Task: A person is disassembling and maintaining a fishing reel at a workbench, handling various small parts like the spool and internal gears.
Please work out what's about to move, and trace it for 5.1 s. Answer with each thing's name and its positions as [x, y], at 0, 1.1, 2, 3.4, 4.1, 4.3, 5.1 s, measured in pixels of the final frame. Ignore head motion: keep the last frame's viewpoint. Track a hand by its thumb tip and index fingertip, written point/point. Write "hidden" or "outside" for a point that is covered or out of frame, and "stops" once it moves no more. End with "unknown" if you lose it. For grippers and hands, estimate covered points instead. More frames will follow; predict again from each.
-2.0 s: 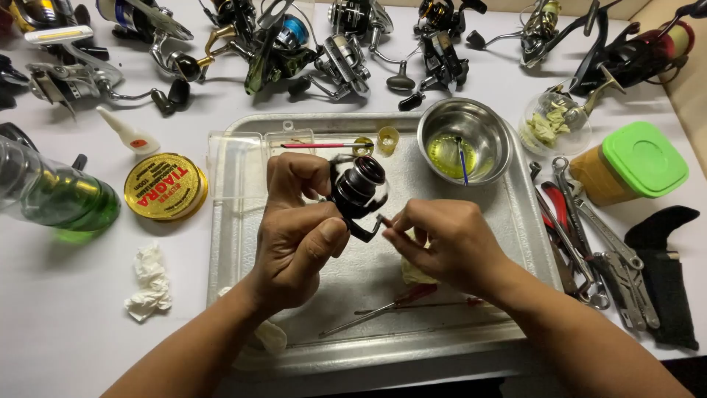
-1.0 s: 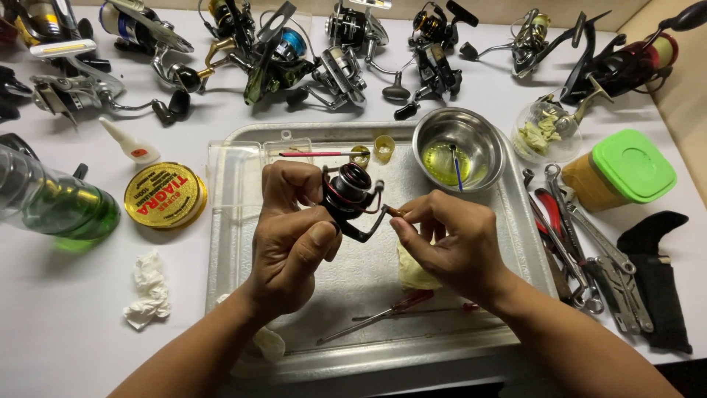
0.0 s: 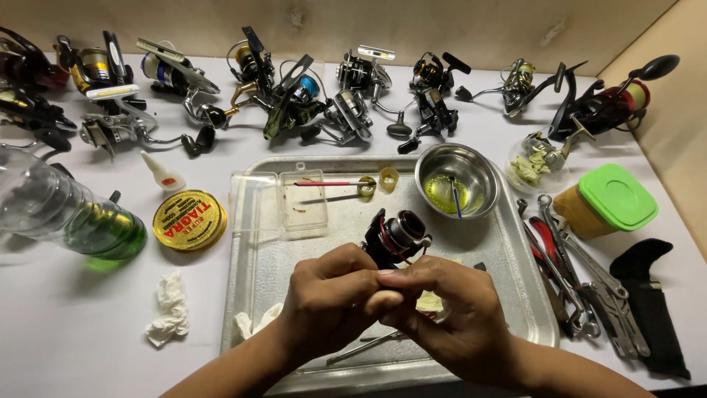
small black and red spinning reel: [394, 240] [554, 68] [488, 114] [487, 119] stops
clear plastic cup with yellow cloth scraps: [536, 165] [536, 165] [536, 165] [536, 165] [525, 179] [528, 181] [522, 168]
left hand: [394, 295]/[386, 292] [366, 251]/[356, 235] [337, 249]/[346, 278] [350, 270]/[361, 298] [352, 268]/[360, 297] stops
right hand: [386, 311]/[384, 279] [582, 19]/[582, 27] [498, 93]/[503, 83] [561, 55]/[586, 46] [548, 181]/[542, 180] [550, 192]/[551, 188] [538, 201]/[542, 200]

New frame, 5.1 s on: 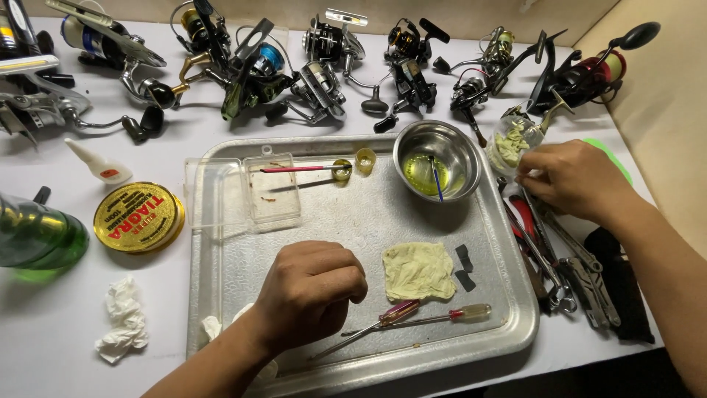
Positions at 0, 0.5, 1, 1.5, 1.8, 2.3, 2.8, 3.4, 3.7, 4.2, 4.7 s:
dark spinning reel with gold spool and pale yellow line: [497, 52] [497, 52] [497, 52] [495, 45] [539, 15] [465, 115] [411, 177] [362, 232] [365, 244] [364, 256] [368, 256]
left hand: [340, 264]/[348, 300] [337, 264]/[348, 297] [335, 267]/[346, 297] [334, 275]/[346, 295] [334, 275]/[348, 298] [351, 255]/[341, 207] [358, 231]/[356, 229] [349, 248]/[359, 242] [361, 249]/[371, 240] [343, 216]/[358, 209] [343, 215]/[356, 208]
right hand: [523, 180]/[528, 178] [523, 179]/[525, 173] [562, 42]/[552, 46] [536, 30]/[534, 33] outside [585, 103]/[566, 103] [478, 252]/[479, 229] [373, 323]/[365, 311] [368, 335]/[365, 326] [382, 306]/[393, 303] [391, 290]/[403, 297]

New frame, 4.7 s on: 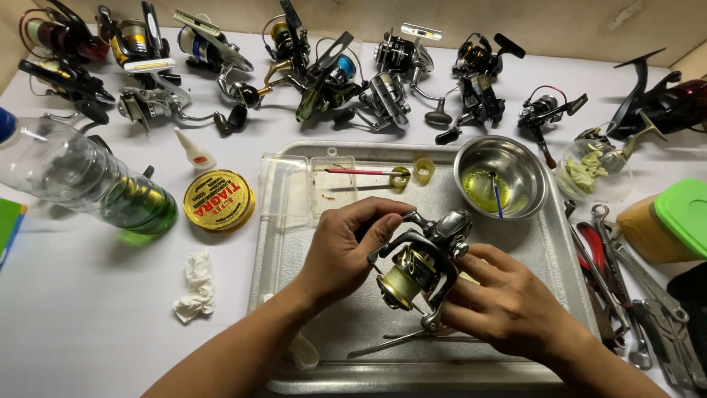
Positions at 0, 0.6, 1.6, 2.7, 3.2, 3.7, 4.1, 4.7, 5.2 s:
dark spinning reel with gold spool and pale yellow line: [420, 261] [418, 259] [420, 265] [446, 233] [455, 221] [455, 221] [458, 208] [448, 224] [435, 250]
left hand: [400, 219]/[413, 214] [400, 219]/[415, 217] [405, 226]/[414, 225] [392, 221]/[386, 223] [414, 259]/[405, 254] [441, 322]/[444, 311] [416, 268]/[426, 257] [425, 250]/[423, 239] [420, 253]/[427, 257]
right hand: [439, 298]/[450, 307] [427, 318]/[433, 308] [419, 324]/[419, 318] [534, 227]/[526, 220] [542, 212]/[531, 210] [542, 207]/[532, 206] [542, 203]/[531, 204] [525, 255]/[517, 229] [498, 260]/[498, 224]

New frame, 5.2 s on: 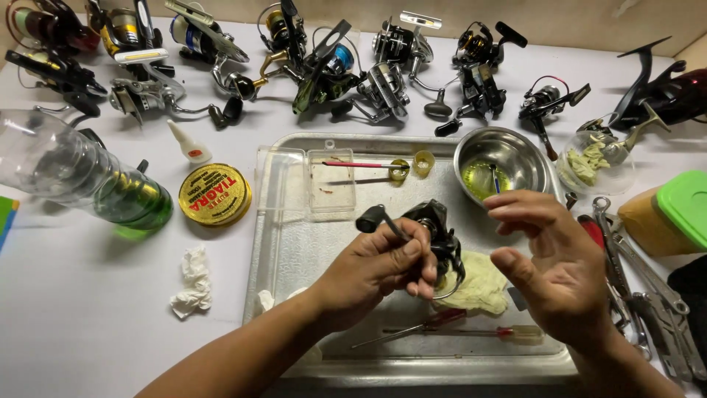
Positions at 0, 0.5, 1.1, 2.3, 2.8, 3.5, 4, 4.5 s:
dark spinning reel with gold spool and pale yellow line: [433, 243] [445, 241] [448, 255] [465, 251] [481, 271] [477, 279] [474, 276] [452, 240]
left hand: [419, 246]/[425, 251] [385, 239]/[383, 251] [410, 230]/[411, 236] [416, 246]/[422, 192] [432, 299]/[424, 242] [441, 319]/[416, 277] [452, 322]/[413, 301] [451, 291]/[405, 295]
right hand: [498, 253]/[498, 216] [478, 282]/[441, 222] [443, 300]/[457, 227] [462, 282]/[512, 223] [507, 294]/[539, 202] [509, 305]/[516, 210] [503, 281]/[501, 231] [532, 269]/[487, 227]

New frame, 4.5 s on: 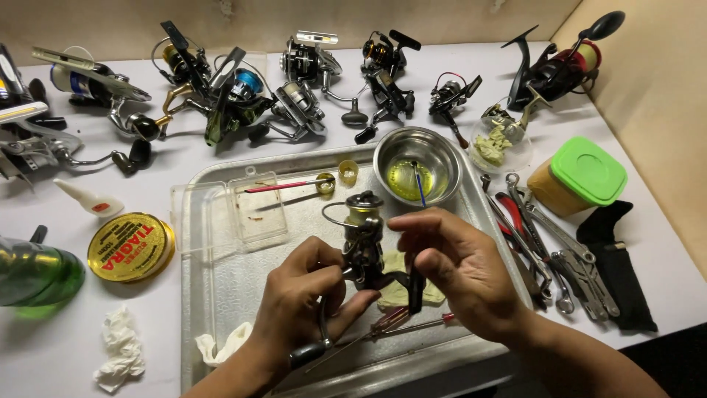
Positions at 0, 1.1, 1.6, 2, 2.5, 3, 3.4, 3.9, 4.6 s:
dark spinning reel with gold spool and pale yellow line: [365, 245] [494, 27] [473, 55] [469, 58] [459, 55] [447, 55] [435, 55] stops
silver spinning reel: [299, 108] [299, 108] [299, 108] [299, 108] [299, 108] [299, 108] [291, 114] [322, 104] [322, 152]
left hand: [374, 294]/[331, 309] [350, 275]/[333, 254] [348, 273]/[335, 261] [347, 273]/[334, 259] [345, 277]/[334, 257] [346, 283]/[335, 263] [344, 286]/[335, 264] [340, 287]/[331, 266] [263, 236]/[220, 189]
right hand: [423, 261]/[391, 226] outside [472, 20]/[477, 27] [466, 29]/[476, 17] [446, 30]/[465, 11] outside [259, 94]/[275, 113] [311, 72]/[327, 86] [357, 157]/[365, 163]

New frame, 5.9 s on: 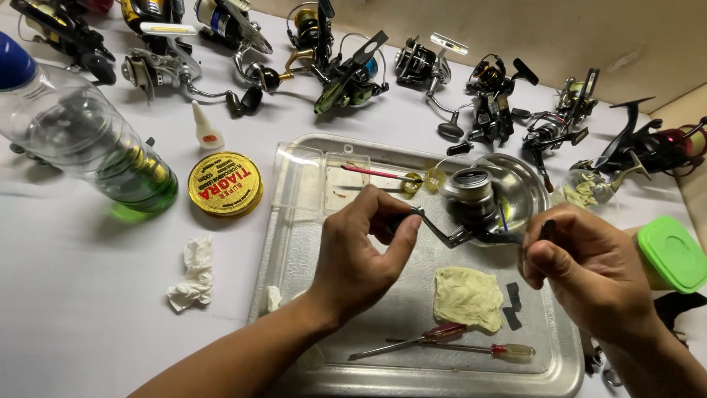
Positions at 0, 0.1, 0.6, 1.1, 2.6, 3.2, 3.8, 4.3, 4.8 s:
silver spinning reel: [473, 203] [480, 197] [469, 143] [423, 102] [407, 109] stops
black and silver spinning reel with large oval knob: [422, 64] [422, 64] [422, 64] [422, 64] [419, 61] [516, 23] [438, 237] [456, 272] [460, 277]
left hand: [417, 222]/[405, 221] [423, 238]/[411, 233] [435, 276]/[423, 254] [433, 295]/[434, 276] [430, 298]/[437, 277] [438, 277]/[437, 230] [430, 238]/[442, 225] [444, 270]/[449, 247] [448, 278]/[456, 253]
right hand: [538, 251]/[533, 250] [550, 242]/[544, 242] [524, 143]/[522, 157] [441, 76]/[446, 92] [445, 41]/[444, 52] outside/[583, 8] [471, 244]/[454, 247] [458, 270]/[449, 264] [463, 260]/[451, 247]

